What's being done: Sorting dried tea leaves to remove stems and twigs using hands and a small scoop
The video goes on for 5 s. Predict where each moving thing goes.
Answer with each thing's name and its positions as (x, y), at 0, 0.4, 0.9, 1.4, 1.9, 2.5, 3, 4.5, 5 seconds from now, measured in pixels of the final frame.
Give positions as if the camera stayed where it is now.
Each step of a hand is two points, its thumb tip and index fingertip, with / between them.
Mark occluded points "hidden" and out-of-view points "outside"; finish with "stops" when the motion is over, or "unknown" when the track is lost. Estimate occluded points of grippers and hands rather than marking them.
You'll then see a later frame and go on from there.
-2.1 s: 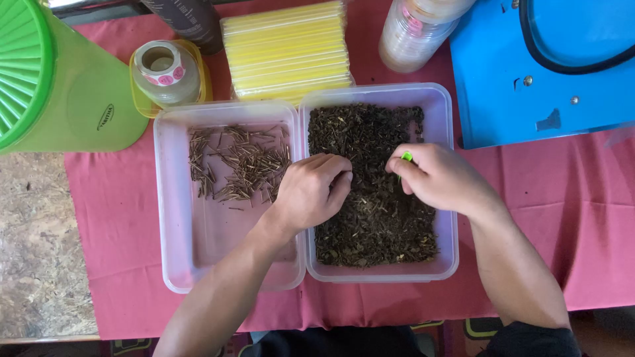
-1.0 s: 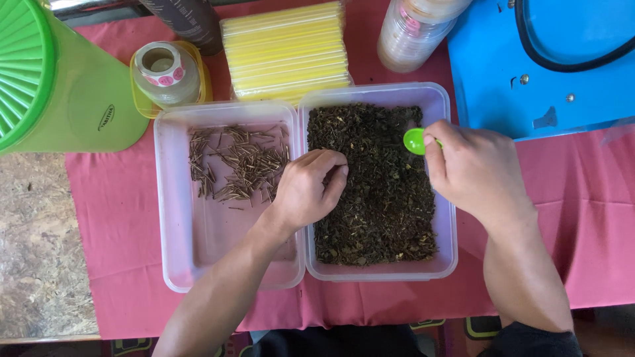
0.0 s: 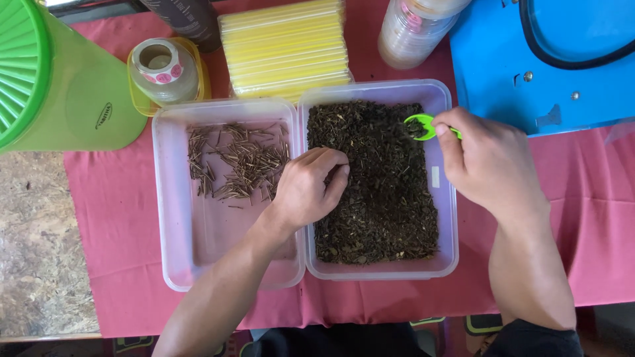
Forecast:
small green plastic scoop: (430, 127) (418, 147) (419, 175) (403, 147) (410, 144) (395, 162) (394, 164) (386, 168) (403, 154)
left hand: (343, 167)/(345, 167) (343, 168)/(345, 166) (344, 169)/(344, 168) (336, 159)/(339, 157) (339, 154)/(342, 153) (349, 167)/(350, 166) (350, 168)/(351, 167) (355, 180)/(358, 173) (332, 157)/(336, 159)
right hand: (443, 127)/(440, 129) (432, 144)/(437, 159) (429, 158)/(429, 164) (423, 148)/(412, 154) (431, 143)/(426, 147) (414, 147)/(408, 160) (413, 151)/(406, 164) (406, 158)/(398, 172) (426, 146)/(417, 152)

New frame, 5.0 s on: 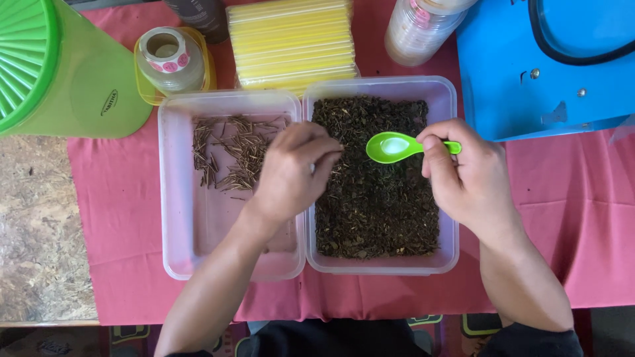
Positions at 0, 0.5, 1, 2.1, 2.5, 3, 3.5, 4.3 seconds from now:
small green plastic scoop: (407, 147) (404, 150) (402, 151) (394, 149) (381, 156) (388, 148) (393, 143) (410, 143)
left hand: (335, 149)/(340, 151) (337, 176)/(335, 172) (338, 155)/(335, 153) (265, 155)/(263, 156) (250, 176)/(251, 168) (336, 160)/(335, 147) (336, 151)/(333, 148) (319, 142)/(327, 123)
right hand: (430, 139)/(421, 145) (427, 139)/(417, 147) (427, 143)/(416, 151) (413, 148)/(403, 152) (401, 160)/(393, 161) (406, 152)/(397, 153) (411, 144)/(402, 145) (427, 142)/(421, 148)

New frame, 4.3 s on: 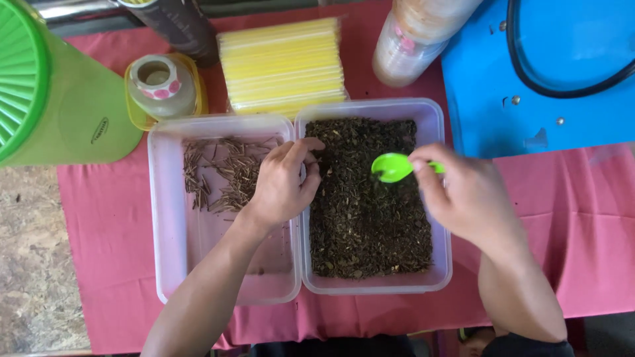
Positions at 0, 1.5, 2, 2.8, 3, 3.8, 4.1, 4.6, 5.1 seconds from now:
small green plastic scoop: (403, 167) (407, 155) (401, 182) (418, 163) (422, 164) (402, 199) (396, 205) (406, 169) (399, 161)
left hand: (313, 164)/(321, 146) (317, 167)/(328, 158) (318, 167)/(329, 158) (319, 165)/(326, 153) (318, 165)/(326, 152) (319, 166)/(326, 154) stops
right hand: (419, 166)/(413, 171) (421, 158)/(411, 151) (396, 182)/(392, 187) (435, 156)/(431, 158) (437, 158)/(437, 162) (416, 187)/(416, 189) (402, 182)/(407, 204) (421, 161)/(419, 163) (415, 168)/(412, 161)

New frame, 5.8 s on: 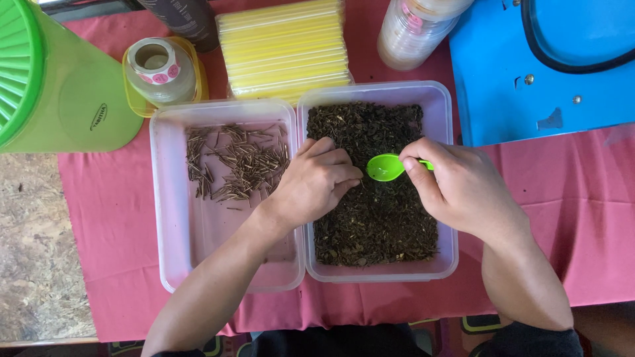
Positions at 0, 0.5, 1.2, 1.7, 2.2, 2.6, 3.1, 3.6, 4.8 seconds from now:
small green plastic scoop: (395, 166) (406, 158) (399, 170) (400, 167) (383, 175) (380, 176) (390, 171) (383, 170) (380, 113)
left hand: (358, 180)/(361, 176) (349, 165)/(346, 166) (346, 158)/(342, 160) (348, 159)/(344, 163) (357, 171)/(348, 174) (353, 170)/(346, 173) (342, 156)/(338, 170) (314, 161)/(303, 169) (319, 157)/(314, 150)
right hand: (408, 162)/(407, 163) (424, 159)/(420, 155) (418, 166)/(415, 166) (426, 152)/(416, 155) (402, 168)/(392, 171) (397, 168)/(388, 173) (415, 160)/(405, 163) (410, 157)/(401, 160) (396, 133)/(379, 111)

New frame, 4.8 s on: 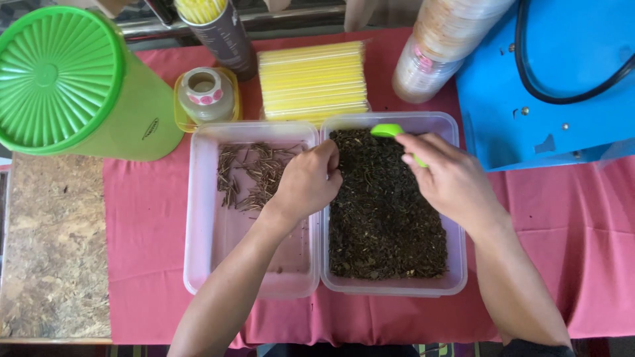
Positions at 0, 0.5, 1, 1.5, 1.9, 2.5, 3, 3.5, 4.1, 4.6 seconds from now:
small green plastic scoop: (395, 135) (389, 166) (391, 145) (400, 147) (414, 145) (417, 141) (392, 153) (411, 145) (400, 172) (410, 148)
left hand: (337, 174)/(333, 168) (334, 165)/(333, 153) (338, 150)/(347, 139) (337, 149)/(338, 154) (343, 156)/(339, 154) (359, 164)/(358, 167) (354, 163)/(355, 166) (353, 158)/(352, 164) (354, 158)/(357, 158) (351, 156)/(358, 156)
right hand: (409, 152)/(394, 133) (402, 184)/(386, 169) (402, 164)/(390, 149) (410, 164)/(398, 149) (425, 161)/(412, 144) (427, 157)/(417, 141) (402, 166)/(390, 155) (420, 154)/(410, 144) (415, 169)/(401, 177) (422, 151)/(412, 144)

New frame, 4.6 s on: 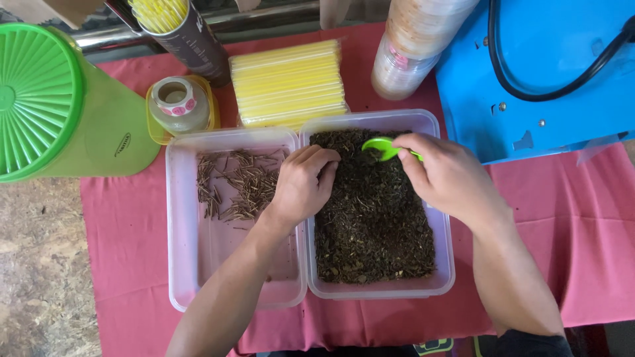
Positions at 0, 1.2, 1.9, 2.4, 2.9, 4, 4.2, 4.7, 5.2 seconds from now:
small green plastic scoop: (390, 150) (382, 155) (381, 154) (386, 160) (376, 164) (375, 166) (373, 167) (372, 170) (382, 159)
left hand: (332, 160)/(339, 159) (335, 159)/(341, 162) (336, 161)/(339, 162) (338, 167)/(339, 166) (345, 177)/(343, 171) (346, 175)/(342, 173) (346, 175)/(341, 174) (345, 168)/(338, 173) (342, 170)/(341, 171)
right hand: (402, 152)/(392, 145) (404, 148)/(390, 148) (405, 148)/(393, 151) (403, 159)/(400, 164) (387, 157)/(388, 162) (391, 160)/(385, 167) (390, 162)/(385, 168) (389, 167)/(382, 172) (398, 163)/(389, 164)

